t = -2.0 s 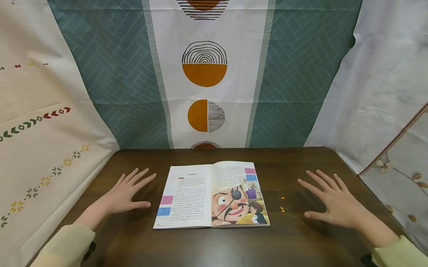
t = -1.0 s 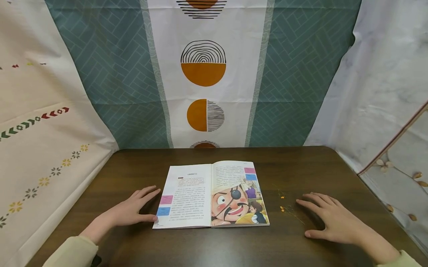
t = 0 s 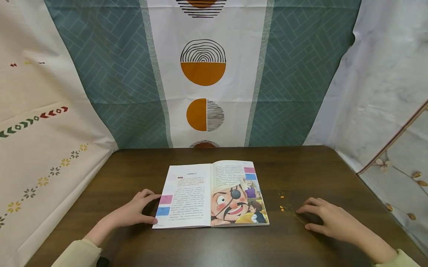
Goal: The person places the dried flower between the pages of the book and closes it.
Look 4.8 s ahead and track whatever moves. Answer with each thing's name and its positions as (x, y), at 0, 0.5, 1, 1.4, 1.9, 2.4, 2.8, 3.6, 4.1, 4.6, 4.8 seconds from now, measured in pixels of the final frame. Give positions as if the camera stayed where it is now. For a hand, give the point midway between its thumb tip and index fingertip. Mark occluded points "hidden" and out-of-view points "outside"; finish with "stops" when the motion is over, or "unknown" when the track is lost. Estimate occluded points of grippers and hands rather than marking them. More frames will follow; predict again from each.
branched yellow dried flower sprig: (286, 209) (286, 209) (283, 207) (283, 207) (282, 207) (283, 215) (284, 214) (279, 201) (271, 197) (263, 192) (260, 191)
right hand: (299, 222) (299, 220) (298, 219) (296, 219) (298, 216) (299, 216) (300, 215) (296, 201) (287, 195) (280, 189) (277, 188)

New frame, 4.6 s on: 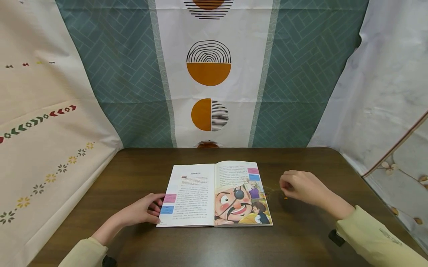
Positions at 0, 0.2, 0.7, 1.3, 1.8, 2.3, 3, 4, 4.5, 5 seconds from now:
branched yellow dried flower sprig: (267, 193) (263, 191) (256, 186) (239, 181) (224, 179) (208, 179) (196, 180) (189, 193) stops
right hand: (284, 190) (281, 189) (274, 181) (249, 172) (235, 173) (219, 172) (206, 175) (199, 184) stops

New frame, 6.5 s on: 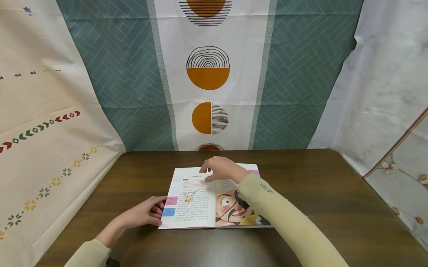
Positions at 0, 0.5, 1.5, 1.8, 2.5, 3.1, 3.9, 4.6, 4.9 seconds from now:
right hand: (201, 177) (213, 179) (235, 202) (238, 211) (244, 217) (256, 216) (261, 199) (257, 182) (252, 173)

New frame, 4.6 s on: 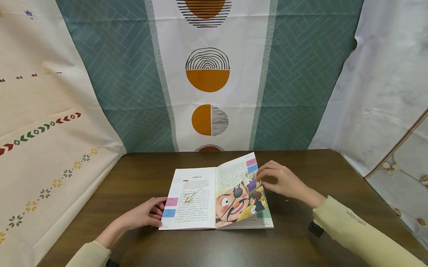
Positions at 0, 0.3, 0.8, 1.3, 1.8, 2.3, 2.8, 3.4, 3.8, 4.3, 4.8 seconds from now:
right hand: (257, 184) (252, 174) (242, 163) (222, 159) (203, 160) (188, 164) (179, 172) (178, 180) (176, 185) stops

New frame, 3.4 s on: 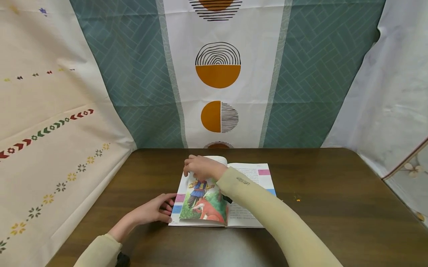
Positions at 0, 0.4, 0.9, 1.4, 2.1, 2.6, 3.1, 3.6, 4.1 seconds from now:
right hand: (187, 177) (185, 182) (184, 181) (182, 182) (185, 185) (189, 188) (200, 189) (216, 191) (235, 195)

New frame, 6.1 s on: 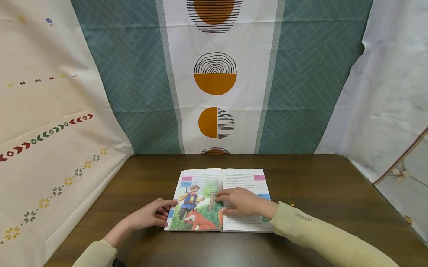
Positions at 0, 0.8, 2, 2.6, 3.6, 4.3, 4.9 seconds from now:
left hand: (171, 214) (177, 214) (180, 221) stops
right hand: (217, 208) (216, 208) (262, 178) (272, 181) (286, 194) (290, 198) (297, 200)

